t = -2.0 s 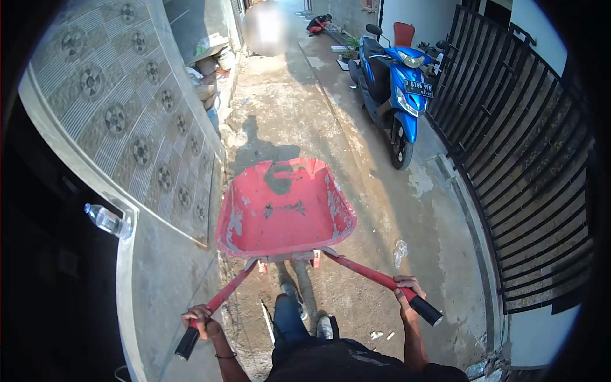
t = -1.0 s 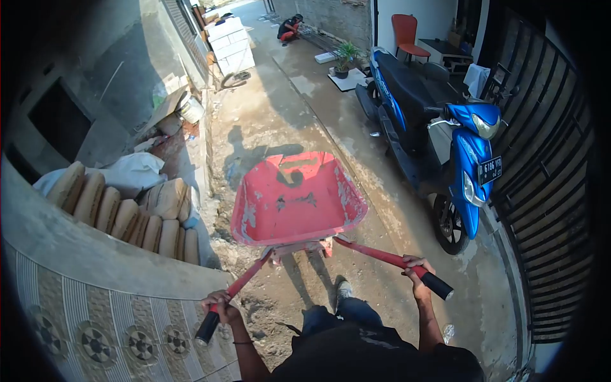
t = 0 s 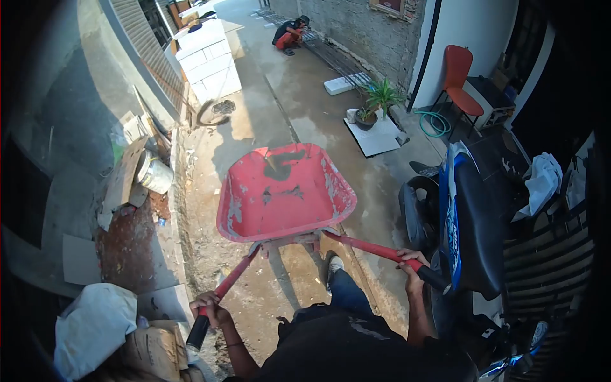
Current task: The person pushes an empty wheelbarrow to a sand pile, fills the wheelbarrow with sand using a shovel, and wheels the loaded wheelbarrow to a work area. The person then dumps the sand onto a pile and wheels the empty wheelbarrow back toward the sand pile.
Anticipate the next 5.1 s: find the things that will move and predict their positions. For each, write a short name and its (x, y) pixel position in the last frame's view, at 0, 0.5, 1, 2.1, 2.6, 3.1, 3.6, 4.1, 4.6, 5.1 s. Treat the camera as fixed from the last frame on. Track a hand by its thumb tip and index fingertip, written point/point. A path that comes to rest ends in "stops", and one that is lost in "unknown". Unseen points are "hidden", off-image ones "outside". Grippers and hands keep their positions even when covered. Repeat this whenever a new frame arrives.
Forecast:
red wheelbarrow: (285, 201) (266, 79) (263, 41) (262, 15) (269, 21) (269, 18) (260, 18) (252, 16) (246, 12) (241, 8)
left hand: (208, 300)/(204, 304) (205, 131)/(202, 134) (224, 67)/(222, 69) (250, 17)/(247, 18) (262, 18)/(260, 19) (256, 24)/(253, 25) (249, 24)/(246, 25) (241, 23)/(239, 25) (238, 19)/(236, 19) (230, 12)/(229, 13)
right hand: (399, 264)/(404, 260) (345, 112)/(348, 108) (315, 53)/(317, 50) (307, 10)/(309, 9) (323, 22)/(325, 22) (313, 23)/(315, 22) (303, 23)/(305, 22) (289, 15)/(290, 14) (278, 11)/(279, 10) (269, 7)/(270, 7)

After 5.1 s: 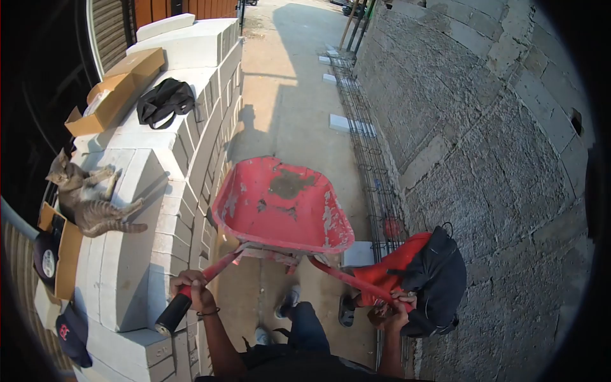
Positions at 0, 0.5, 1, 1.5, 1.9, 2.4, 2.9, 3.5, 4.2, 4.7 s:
red wheelbarrow: (281, 213) (301, 106) (305, 63) (311, 48) (310, 40) (310, 31) (309, 23) (304, 19) (301, 15) (298, 15)
left hand: (196, 280)/(188, 281) (226, 145)/(221, 147) (258, 78)/(254, 80) (277, 58)/(275, 58) (282, 47)/(280, 47) (290, 34)/(289, 34) (296, 25)/(295, 25) (293, 20)/(292, 20) stops
right hand: (395, 300)/(400, 298) (372, 173)/(379, 171) (352, 101)/(356, 99) (344, 70)/(347, 69) (337, 55)/(339, 54) (333, 43)/(335, 42) (330, 34)/(332, 33) (322, 28)/(323, 27) (318, 22)/(319, 21) (312, 19)/(313, 19)

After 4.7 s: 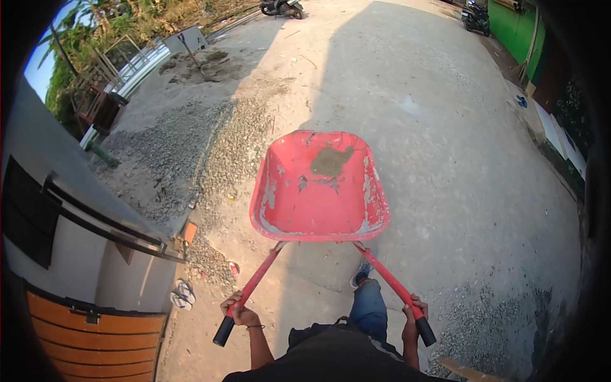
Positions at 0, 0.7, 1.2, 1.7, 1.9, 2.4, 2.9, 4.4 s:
red wheelbarrow: (319, 194) (312, 63) (304, 31) (302, 11) (303, 12) outside (294, 2) (262, 8)
left hand: (237, 302)/(233, 301) (267, 126)/(263, 127) (272, 76)/(269, 78) (293, 40)/(292, 41) (307, 37)/(308, 38) (349, 6)/(347, 9) (375, 1)/(375, 4) (289, 6)/(292, 8)
right hand: (408, 305)/(415, 303) (391, 103)/(395, 98) (369, 43)/(372, 40) (362, 10)/(364, 7) (364, 3)/(364, 1) outside outside (274, 0)/(277, 1)

